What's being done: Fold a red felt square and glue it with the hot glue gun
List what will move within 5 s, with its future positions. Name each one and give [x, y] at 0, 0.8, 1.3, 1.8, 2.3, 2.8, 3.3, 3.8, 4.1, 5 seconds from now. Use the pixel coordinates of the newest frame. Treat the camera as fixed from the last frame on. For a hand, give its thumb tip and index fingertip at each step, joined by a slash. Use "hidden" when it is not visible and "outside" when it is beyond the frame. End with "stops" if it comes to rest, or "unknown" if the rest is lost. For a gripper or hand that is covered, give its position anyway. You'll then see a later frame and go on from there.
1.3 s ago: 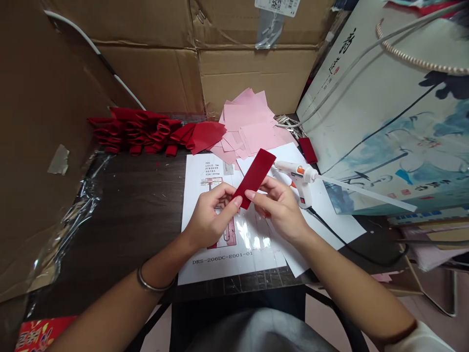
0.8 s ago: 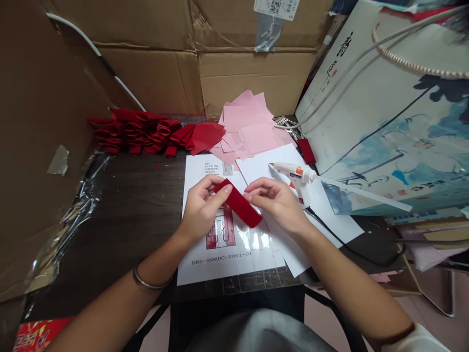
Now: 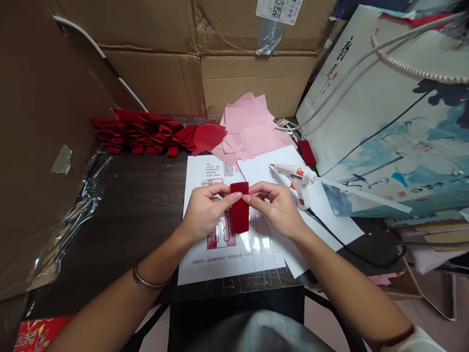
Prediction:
folded red felt strip: [240, 207] [241, 208] [238, 207] [237, 207] [237, 208] [235, 213] [238, 209] [246, 211] [243, 205] [247, 194]
left hand: [244, 194]/[242, 196] [243, 196]/[243, 195] [242, 195]/[242, 195] [241, 195]/[241, 193] [242, 195]/[243, 194] [241, 193]/[243, 196] [245, 196]/[251, 191] [240, 189]/[250, 188] [240, 188]/[246, 182] [234, 183]/[233, 198]
right hand: [243, 196]/[244, 199] [246, 195]/[246, 197] [246, 194]/[245, 197] [244, 195]/[243, 195] [248, 193]/[246, 197] [243, 195]/[244, 197] [239, 202]/[236, 205] [240, 201]/[238, 207] [238, 201]/[236, 204] [242, 192]/[241, 194]

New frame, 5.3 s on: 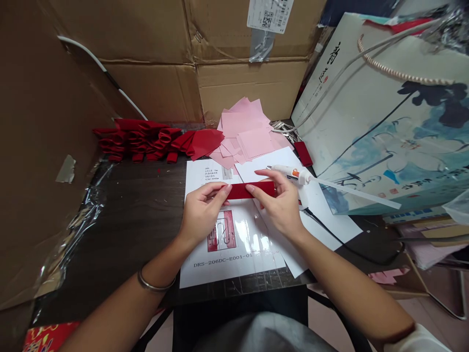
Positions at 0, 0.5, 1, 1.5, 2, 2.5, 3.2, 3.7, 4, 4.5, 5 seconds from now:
folded red felt strip: [248, 191] [246, 189] [251, 184] [241, 173] [236, 175] [232, 178] [176, 137] [151, 117] [135, 123] stops
left hand: [230, 188]/[231, 190] [229, 188]/[228, 193] [239, 195]/[237, 195] [238, 194]/[235, 197] [240, 197]/[240, 203] [237, 193]/[238, 198] [170, 135]/[172, 134] [168, 122]/[154, 121] [206, 141]/[203, 138] [209, 152]/[203, 149] [211, 151]/[205, 143]
right hand: [247, 185]/[254, 173] [256, 176]/[256, 173] [248, 186]/[257, 172] [241, 192]/[240, 194] [240, 197]/[239, 196] [236, 199]/[239, 190] [250, 180]/[248, 174] [241, 190]/[238, 182] [237, 198]/[231, 187] stops

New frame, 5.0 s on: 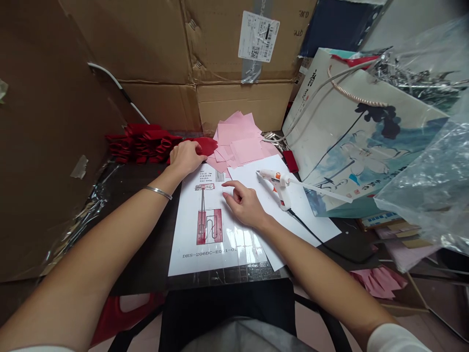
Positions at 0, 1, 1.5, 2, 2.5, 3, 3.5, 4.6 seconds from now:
red felt square: [203, 147] [217, 175] [218, 180] [215, 182] [213, 184] [227, 189] [227, 187] [223, 182]
left hand: [208, 157]/[202, 150] [210, 170]/[208, 171] [211, 177]/[208, 179] [208, 179]/[206, 182] [202, 176]/[200, 179] [218, 183]/[224, 180] [216, 179]/[207, 171] [217, 181]/[216, 176]

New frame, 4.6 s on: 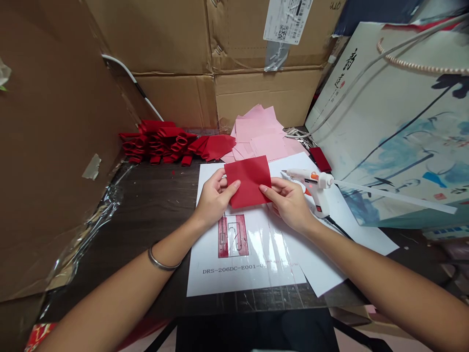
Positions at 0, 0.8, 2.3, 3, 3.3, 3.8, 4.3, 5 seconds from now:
red felt square: [248, 182] [255, 174] [245, 188] [248, 200] [251, 200] stops
left hand: [242, 180]/[240, 174] [232, 174]/[242, 175] [236, 179]/[235, 180] [239, 194]/[231, 204] [247, 194]/[246, 201] [246, 202]/[250, 197] [246, 203]/[251, 191] [252, 209]/[253, 190]
right hand: [261, 187]/[256, 186] [266, 181]/[260, 177] [262, 185]/[266, 169] [252, 208]/[248, 194] [252, 208]/[252, 204] [260, 205]/[257, 197] [261, 205]/[256, 199] [263, 203]/[258, 196]

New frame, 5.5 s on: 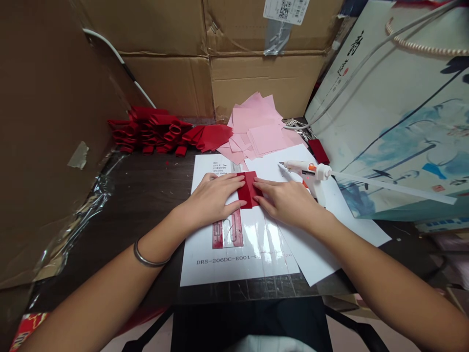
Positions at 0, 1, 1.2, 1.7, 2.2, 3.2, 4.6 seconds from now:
left hand: [246, 202]/[250, 184] [245, 202]/[249, 184] [245, 203]/[250, 184] [245, 203]/[250, 183] [245, 203]/[251, 184] [249, 214]/[248, 178] [239, 205]/[245, 182]
right hand: [259, 196]/[254, 187] [258, 198]/[248, 189] [259, 198]/[248, 188] [263, 191]/[256, 190] [261, 193]/[255, 191] [237, 224]/[243, 202] [253, 209]/[237, 198]

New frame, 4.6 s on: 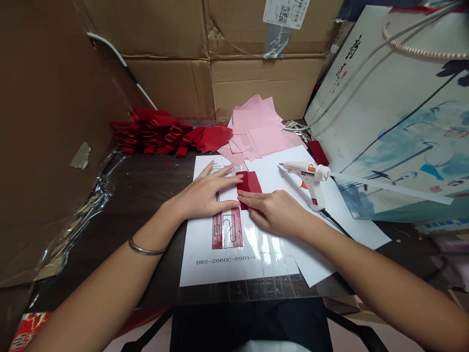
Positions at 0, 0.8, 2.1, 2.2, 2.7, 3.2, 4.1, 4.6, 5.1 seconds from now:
white hot glue gun: [310, 176] [310, 176] [310, 176] [310, 176] [295, 171] [286, 167] [282, 166] stops
left hand: [239, 206]/[245, 182] [232, 184]/[237, 179] [245, 199]/[252, 188] stops
right hand: [253, 209]/[237, 198] [249, 211]/[236, 200] [305, 211]/[331, 179] [303, 197]/[319, 174] [288, 177]/[284, 185] [279, 173]/[274, 179] [276, 174]/[278, 182] [277, 175]/[282, 185] [277, 176]/[280, 187]

